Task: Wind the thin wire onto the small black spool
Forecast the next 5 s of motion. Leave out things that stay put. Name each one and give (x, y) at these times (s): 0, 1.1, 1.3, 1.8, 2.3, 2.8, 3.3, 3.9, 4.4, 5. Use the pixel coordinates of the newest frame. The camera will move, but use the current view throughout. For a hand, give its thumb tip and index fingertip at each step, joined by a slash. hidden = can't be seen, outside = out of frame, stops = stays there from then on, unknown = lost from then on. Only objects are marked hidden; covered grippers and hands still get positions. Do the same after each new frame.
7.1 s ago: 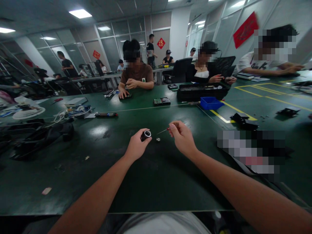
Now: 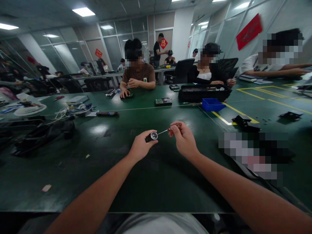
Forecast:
right hand: (173, 126)/(170, 126) (171, 128)/(166, 131) (173, 128)/(166, 127) (173, 124)/(170, 127) (174, 124)/(171, 126) (170, 127)/(171, 131) (172, 126)/(168, 128) (175, 123)/(171, 125) (175, 123)/(172, 125) (168, 127)/(172, 133)

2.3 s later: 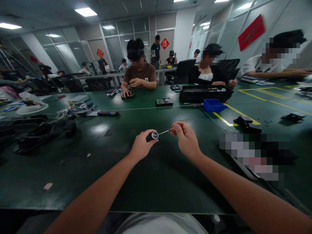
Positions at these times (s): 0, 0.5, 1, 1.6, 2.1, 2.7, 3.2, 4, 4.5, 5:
right hand: (176, 124)/(172, 126) (171, 127)/(172, 131) (174, 126)/(170, 128) (176, 123)/(173, 126) (176, 123)/(173, 126) (169, 128)/(173, 133) (167, 132)/(168, 132) (171, 130)/(167, 127) (176, 121)/(174, 126) (177, 123)/(174, 126)

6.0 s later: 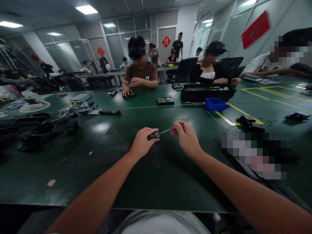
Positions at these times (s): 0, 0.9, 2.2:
black cylinder with silver rim: (154, 135) (153, 136) (147, 130)
left hand: (157, 139)/(158, 130) (158, 139)/(158, 130) (153, 129)/(153, 128)

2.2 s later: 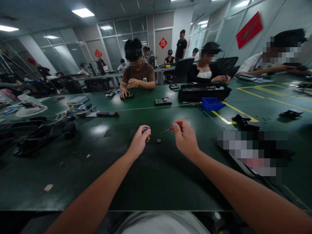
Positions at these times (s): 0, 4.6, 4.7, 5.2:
small red-handled screwdriver: (169, 129) (165, 134) (165, 134) (169, 138)
black cylinder with silver rim: hidden (78, 136) (96, 132) (154, 137)
left hand: (150, 130)/(151, 129) (81, 136)/(83, 129) (96, 132)/(99, 125) (155, 141)/(157, 131)
right hand: (175, 124)/(172, 125) (167, 128)/(166, 130) (166, 129)/(166, 131) (171, 126)/(170, 131)

